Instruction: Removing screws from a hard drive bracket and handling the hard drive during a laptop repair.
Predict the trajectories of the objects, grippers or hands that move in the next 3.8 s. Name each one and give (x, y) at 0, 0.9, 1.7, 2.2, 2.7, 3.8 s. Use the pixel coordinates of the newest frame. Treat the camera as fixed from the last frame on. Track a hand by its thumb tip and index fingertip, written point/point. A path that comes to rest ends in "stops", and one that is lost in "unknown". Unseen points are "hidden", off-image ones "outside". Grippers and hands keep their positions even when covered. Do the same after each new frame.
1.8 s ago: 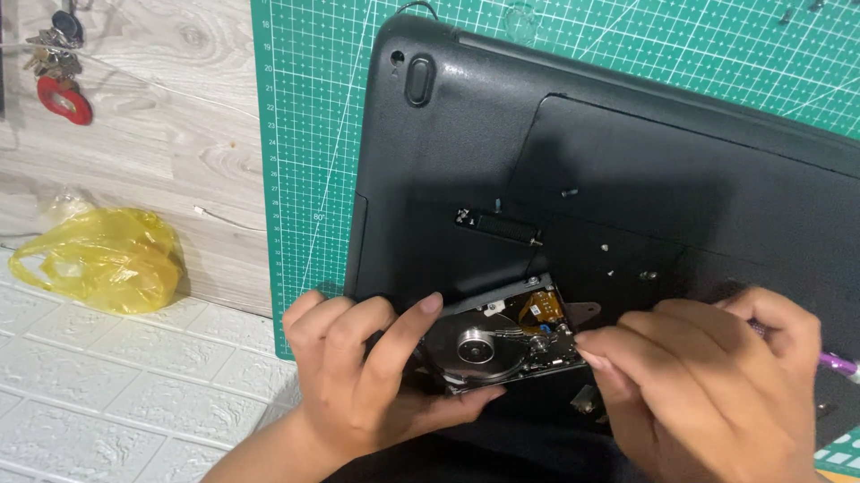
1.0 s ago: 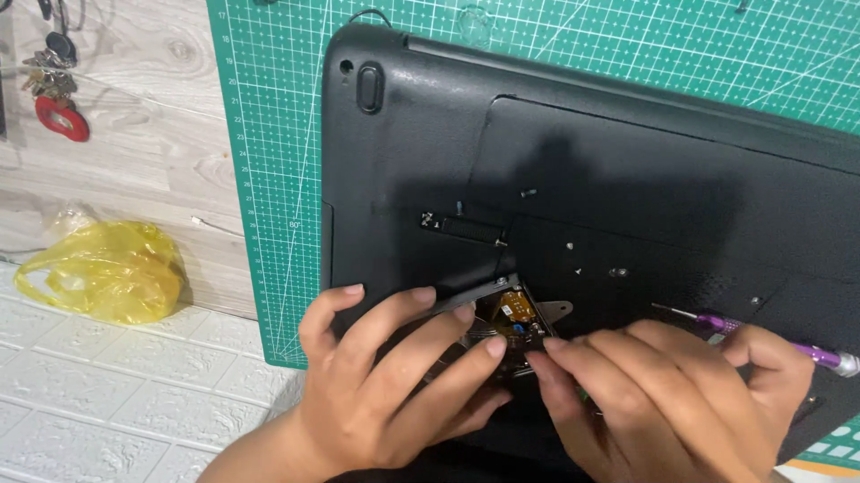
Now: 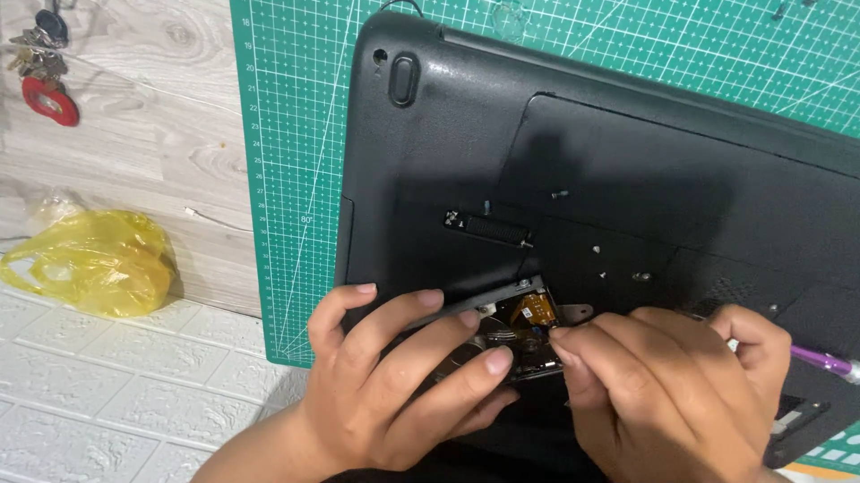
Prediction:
purple precision screwdriver: (801, 353) (801, 353) (697, 400) (626, 458) (621, 432) (609, 427)
left hand: (510, 379)/(507, 346) (511, 377)/(513, 344) (520, 371)/(533, 332) (522, 372)/(527, 326) (521, 370)/(536, 333) (527, 369)/(542, 329)
right hand: (568, 329)/(568, 327) (684, 375)/(715, 371) (769, 465)/(742, 426) (696, 468)/(670, 432) (662, 447)/(645, 412) (628, 473)/(611, 424)

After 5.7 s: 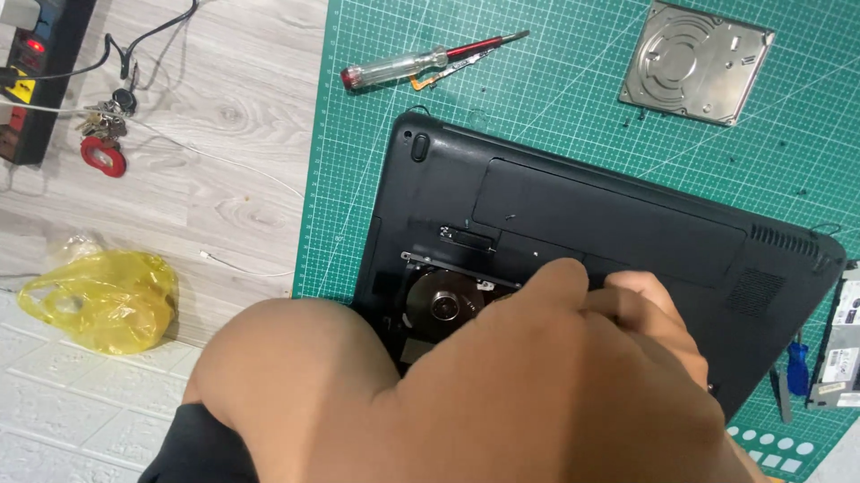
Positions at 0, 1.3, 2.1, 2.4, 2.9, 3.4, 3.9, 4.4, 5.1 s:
opened hard drive: (457, 303) (465, 313) (522, 407) (586, 379) (619, 345) (617, 345) (647, 347) stops
purple precision screwdriver: hidden (580, 374) (774, 475) (801, 385) (746, 380) (762, 383) (713, 401) (698, 401) (677, 405)
left hand: (604, 378)/(613, 380) (466, 348)/(441, 264) (521, 424)/(519, 383) (596, 408)/(662, 358) (619, 374)/(658, 264) (622, 359)/(673, 280) (643, 367)/(692, 286) stops
right hand: (578, 432)/(592, 434) (533, 349)/(567, 380) outside/(811, 482) (836, 414)/outside (772, 411)/(850, 416) (777, 409)/(851, 393) (729, 432)/(782, 440) (714, 433)/(741, 423) (687, 443)/(692, 409)

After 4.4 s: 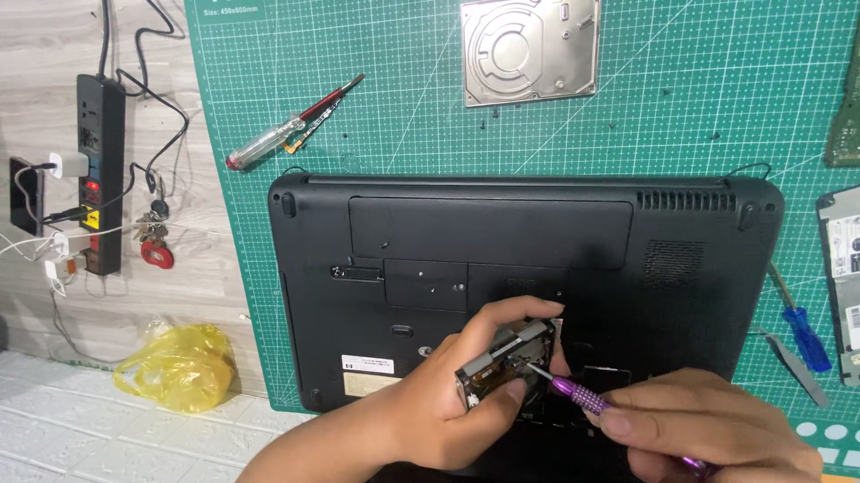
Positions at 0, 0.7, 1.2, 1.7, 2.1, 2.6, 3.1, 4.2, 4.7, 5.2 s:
opened hard drive: (509, 370) (508, 369) (510, 369) (487, 358) (486, 354) (482, 352) (485, 350) (489, 372) (488, 368) (493, 362)
purple precision screwdriver: (611, 415) (604, 419) (601, 419) (636, 407) (643, 405) (598, 415) (587, 414) (584, 437) (575, 432) (579, 425)
left hand: (507, 392)/(548, 306) (505, 393)/(549, 308) (508, 390)/(551, 307) (496, 354)/(527, 278) (490, 358)/(528, 271) (479, 392)/(527, 262) (494, 384)/(525, 259) (487, 415)/(504, 303) (489, 411)/(502, 304) (488, 409)/(505, 296)
right hand: (633, 448)/(650, 436) (622, 458)/(610, 423) (614, 456)/(606, 429) (645, 446)/(706, 446) (653, 438)/(679, 425) (602, 444)/(662, 455) (601, 475)/(635, 454) (607, 462)/(597, 425) (595, 462)/(601, 450) (614, 442)/outside

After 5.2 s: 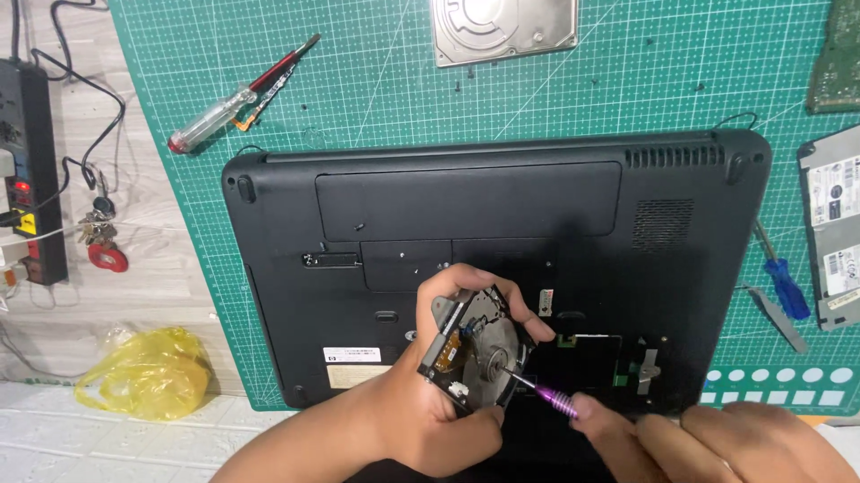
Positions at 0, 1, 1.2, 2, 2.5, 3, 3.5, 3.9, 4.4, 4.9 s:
opened hard drive: (480, 353) (478, 352) (480, 354) (478, 353) (473, 356) (489, 378) (339, 431) (276, 404) (278, 393) (421, 237)
purple precision screwdriver: (571, 407) (597, 396) (571, 386) (512, 406) (517, 386) (511, 437) (491, 319) (393, 300) (493, 292) (690, 318)
small round metal platter clamp: hidden hidden hidden hidden hidden hidden hidden (284, 415) (286, 401) (426, 255)
left hand: (478, 401)/(487, 284) (479, 401)/(481, 273) (482, 401)/(480, 282) (488, 406)/(486, 279) (487, 409)/(483, 280) (485, 458)/(508, 293) outside/(358, 339) (270, 458)/(271, 308) (273, 438)/(276, 294) (410, 266)/(465, 165)
right hand: (607, 420)/(660, 469) (599, 406)/(604, 375) (541, 402)/(551, 370) (537, 378)/(509, 372) (524, 378)/(512, 369) (529, 403)/(515, 391) (515, 317)/(495, 296) (424, 286)/(399, 269) (473, 284)/(454, 260) (603, 283)/(611, 265)

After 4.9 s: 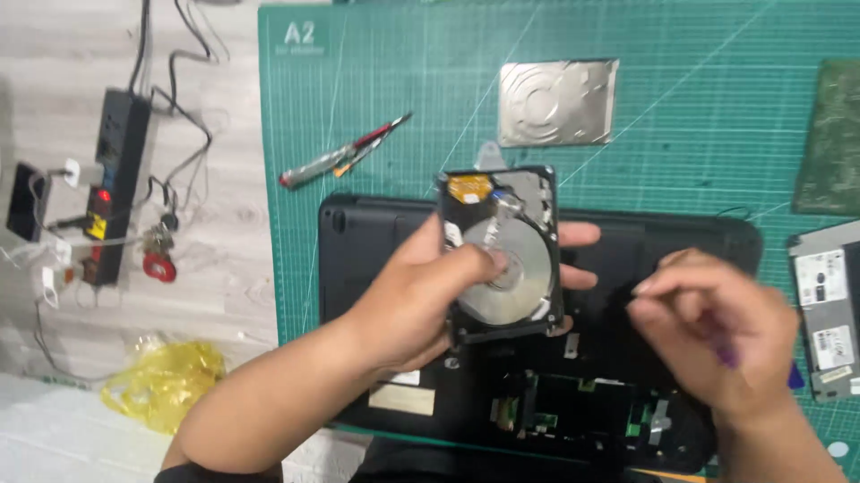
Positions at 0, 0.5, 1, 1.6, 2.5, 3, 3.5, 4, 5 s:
opened hard drive: (500, 255) (550, 292) (558, 299) (552, 294) (540, 308) (561, 340) (575, 353) (578, 352) (566, 333)
purple precision screwdriver: (722, 345) (643, 405) (629, 395) (697, 387) (716, 333) (785, 448) (600, 472) (605, 453) (577, 431)
small round metal platter clamp: (504, 271) (550, 321) (546, 327) (591, 333) hidden hidden hidden hidden hidden
left hand: (493, 279)/(541, 197) (539, 333)/(589, 267) (533, 358)/(588, 269) (532, 332)/(579, 269) (500, 364)/(583, 235) (523, 387)/(610, 272) (536, 404)/(596, 277) (538, 401)/(599, 276) (538, 383)/(585, 260)
right hand: (641, 309)/(651, 293) (578, 350)/(592, 322) (570, 344)/(586, 326) (604, 361)/(617, 335) (723, 372)/(719, 324) (737, 466)/(762, 448) (659, 477)/(630, 468) (644, 479)/(625, 475) (602, 467)/(614, 475)

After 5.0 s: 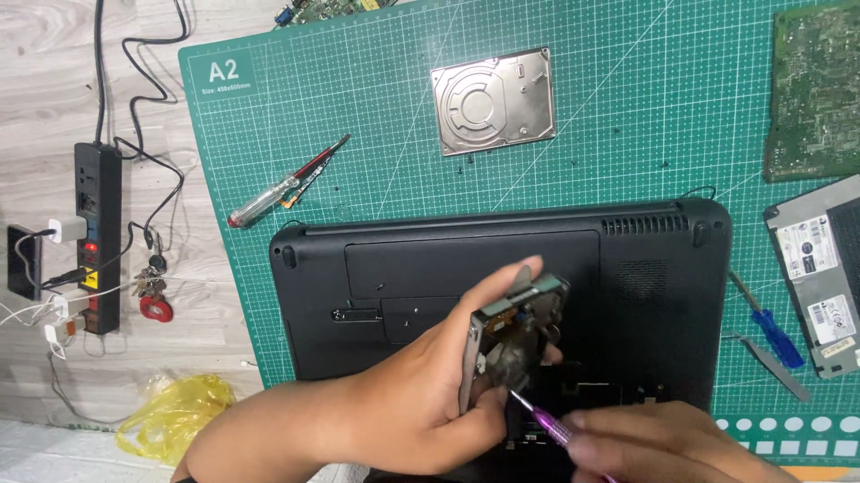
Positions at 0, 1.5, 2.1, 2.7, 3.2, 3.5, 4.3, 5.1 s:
opened hard drive: (512, 346) hidden hidden outside outside outside outside outside
purple precision screwdriver: (558, 429) outside outside outside outside outside hidden outside
right hand: (585, 463)/(596, 472) outside outside outside outside outside outside outside

